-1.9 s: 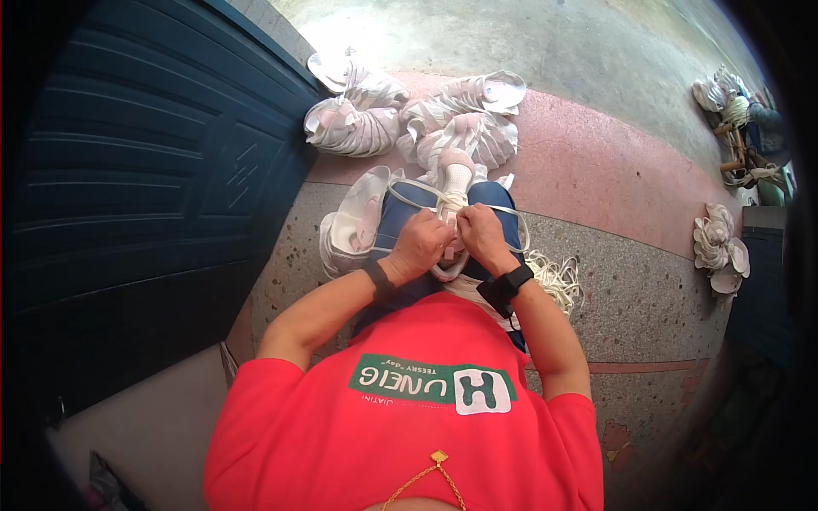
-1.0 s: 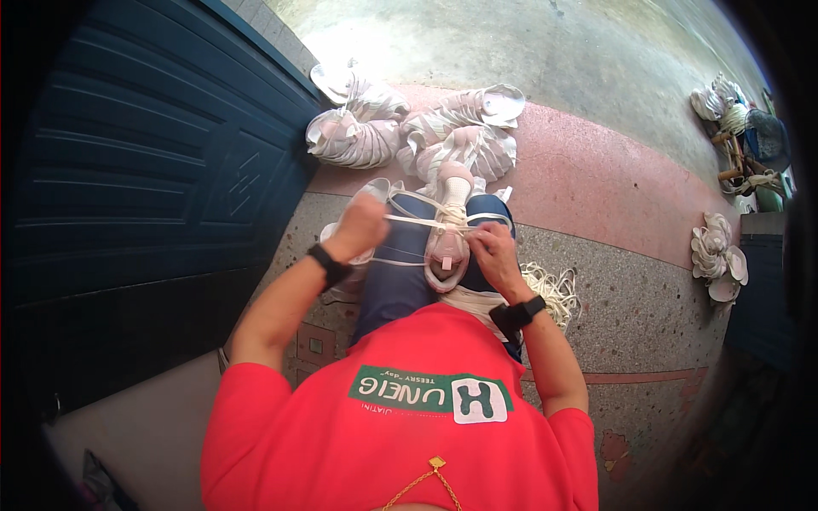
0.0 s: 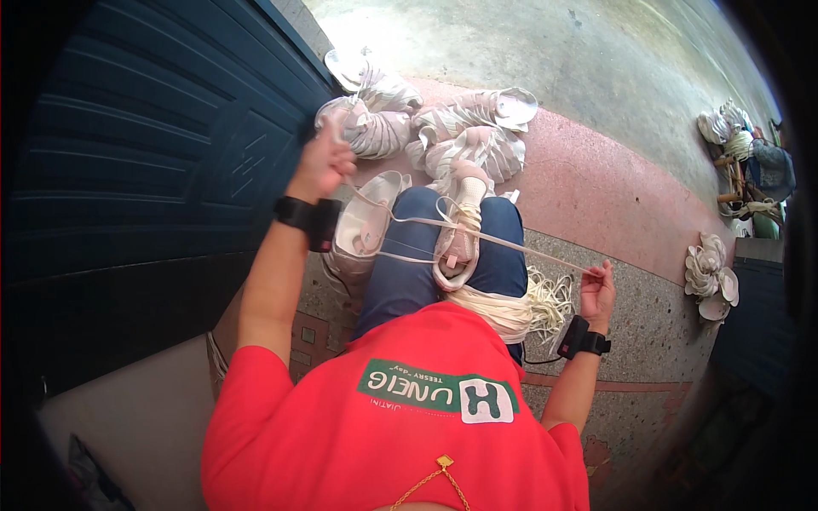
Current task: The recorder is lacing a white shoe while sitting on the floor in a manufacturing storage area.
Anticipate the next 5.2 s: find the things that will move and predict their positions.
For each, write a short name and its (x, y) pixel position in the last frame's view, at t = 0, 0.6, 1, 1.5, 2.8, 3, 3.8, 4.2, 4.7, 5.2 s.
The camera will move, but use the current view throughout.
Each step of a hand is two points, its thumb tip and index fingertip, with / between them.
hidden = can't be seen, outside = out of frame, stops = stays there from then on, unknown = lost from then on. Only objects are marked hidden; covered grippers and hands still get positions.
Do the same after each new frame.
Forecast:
left hand: (339, 128)/(346, 127) (453, 208)/(442, 218) (457, 206)/(449, 216) (285, 100)/(295, 99) (437, 234)/(434, 229) (440, 235)/(437, 230) (435, 226)/(433, 225) (438, 214)/(444, 209) (432, 214)/(430, 214) (436, 218)/(429, 222)
right hand: (610, 269)/(604, 261) (626, 273)/(621, 266) (685, 319)/(685, 317) (549, 263)/(542, 258) (478, 239)/(484, 241) (477, 239)/(482, 241) (488, 238)/(488, 233) (481, 237)/(478, 232) (636, 193)/(620, 194) (449, 234)/(446, 240)

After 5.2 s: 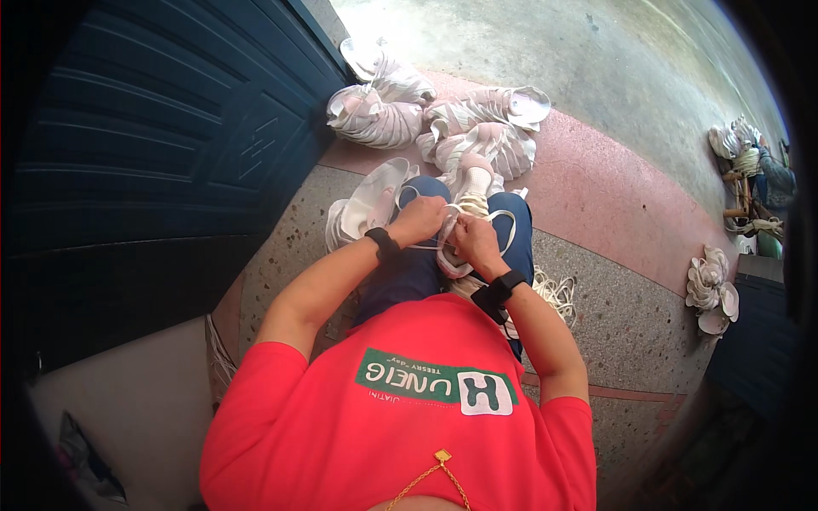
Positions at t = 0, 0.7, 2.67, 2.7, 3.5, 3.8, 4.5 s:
white and pink shoe upper: (372, 199) (372, 199) (372, 199) (372, 199) (372, 199) (372, 199) (355, 187)
left hand: (446, 209)/(439, 212) (459, 197)/(458, 196) (455, 225)/(448, 224) (454, 224)/(446, 220) (464, 221)/(462, 218) (462, 158)/(462, 152) (340, 168)/(329, 170)
right hand: (459, 226)/(455, 231) (604, 195)/(589, 191) (489, 237)/(494, 239) (488, 238)/(494, 240) (482, 230)/(485, 230) (509, 184)/(515, 173) (534, 230)/(535, 223)

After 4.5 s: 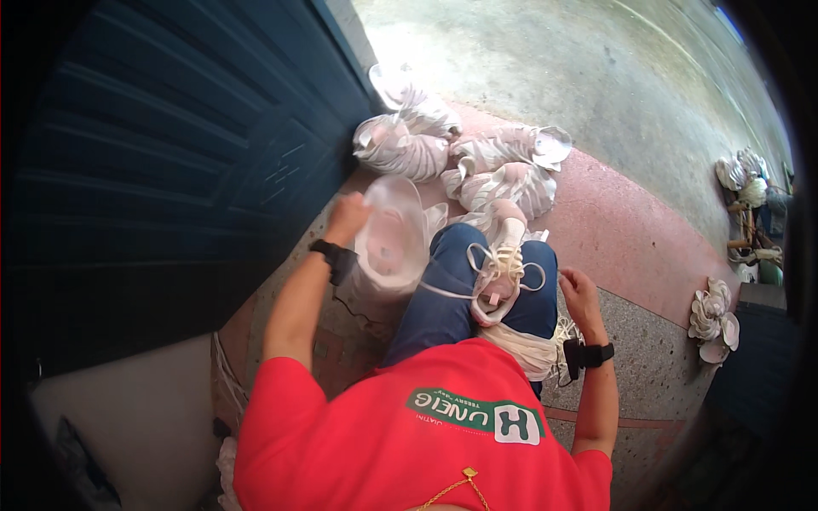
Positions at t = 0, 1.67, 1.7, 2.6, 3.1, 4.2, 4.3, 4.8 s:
white and pink shoe upper: (501, 271) (498, 289) (497, 289) (482, 317) hidden hidden hidden hidden
white and pink shoe upper: (391, 233) (502, 277) (502, 277) (501, 274) (503, 279) (510, 279) (510, 279) (503, 274)
white shoelace: hidden hidden hidden hidden hidden (541, 269) (541, 282) (511, 259)
left hand: (374, 209)/(362, 211) (463, 314)/(475, 301) (461, 314)/(473, 301) (478, 296)/(464, 277) (481, 293)/(476, 281) (495, 259)/(497, 264) (504, 264)/(503, 269) (501, 259)/(501, 253)
right hand: (563, 281)/(564, 273) (519, 294)/(497, 303) (515, 295)/(492, 306) (509, 298)/(519, 288) (516, 302)/(518, 294) (606, 288)/(604, 300) (597, 299)/(600, 299) (520, 264)/(516, 270)

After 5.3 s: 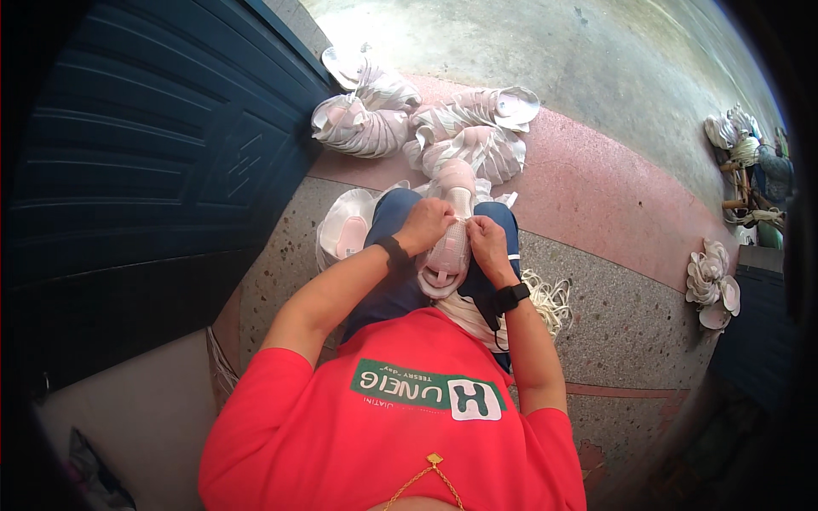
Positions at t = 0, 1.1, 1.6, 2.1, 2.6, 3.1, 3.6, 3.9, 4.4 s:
white shoelace: (461, 220) (457, 218) (458, 215) (438, 218) (428, 235) (451, 221) (452, 221) (454, 221) (470, 219)
left hand: (454, 220)/(449, 216) (455, 222)/(449, 218) (450, 218)/(457, 206) (270, 173)/(271, 172) (165, 158)/(165, 154) (430, 226)/(430, 227) (430, 222)/(429, 221) (434, 224)/(432, 223) (440, 237)/(430, 228)
right hand: (470, 224)/(468, 226) (463, 222)/(463, 221) (458, 223)/(458, 208) (593, 267)/(591, 255) (715, 316)/(717, 301) (474, 239)/(474, 241) (474, 225)/(478, 232) (470, 228)/(475, 231) (463, 231)/(469, 232)

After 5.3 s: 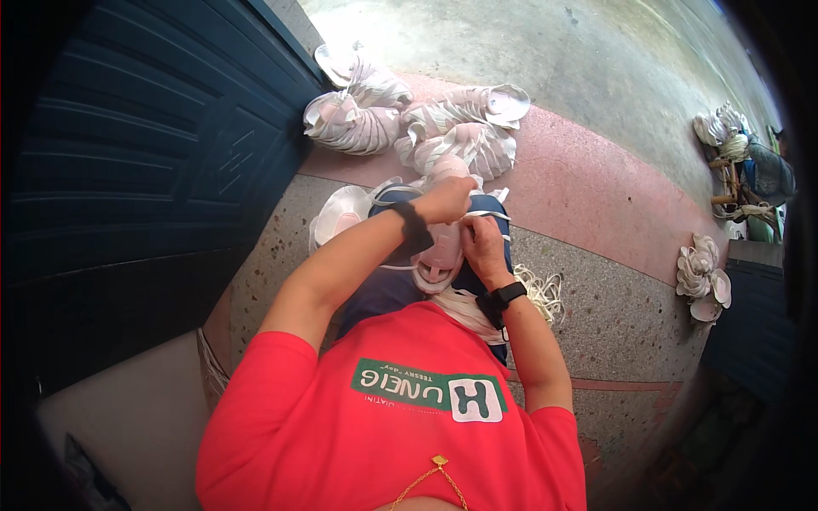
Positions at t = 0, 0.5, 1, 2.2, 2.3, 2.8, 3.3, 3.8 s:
white and pink shoe upper: (442, 236) (441, 237) (445, 238) (436, 233) (438, 234) (438, 238) (437, 236) (438, 255)
white shoelace: (476, 211) (461, 200) (465, 193) (447, 211) (449, 212) (450, 213) (448, 212) (478, 237)
left hand: (464, 198)/(474, 187) (465, 195)/(462, 178) (466, 196)/(462, 176) (432, 209)/(437, 184) (432, 209)/(437, 185) (439, 233)/(433, 211) (432, 224)/(430, 211) (471, 226)/(483, 210)
right hand: (465, 229)/(464, 224) (461, 231)/(458, 224) (466, 220)/(462, 213) (439, 225)/(445, 221) (441, 223)/(447, 221) (442, 223)/(446, 222) (439, 223)/(442, 224) (486, 247)/(490, 259)

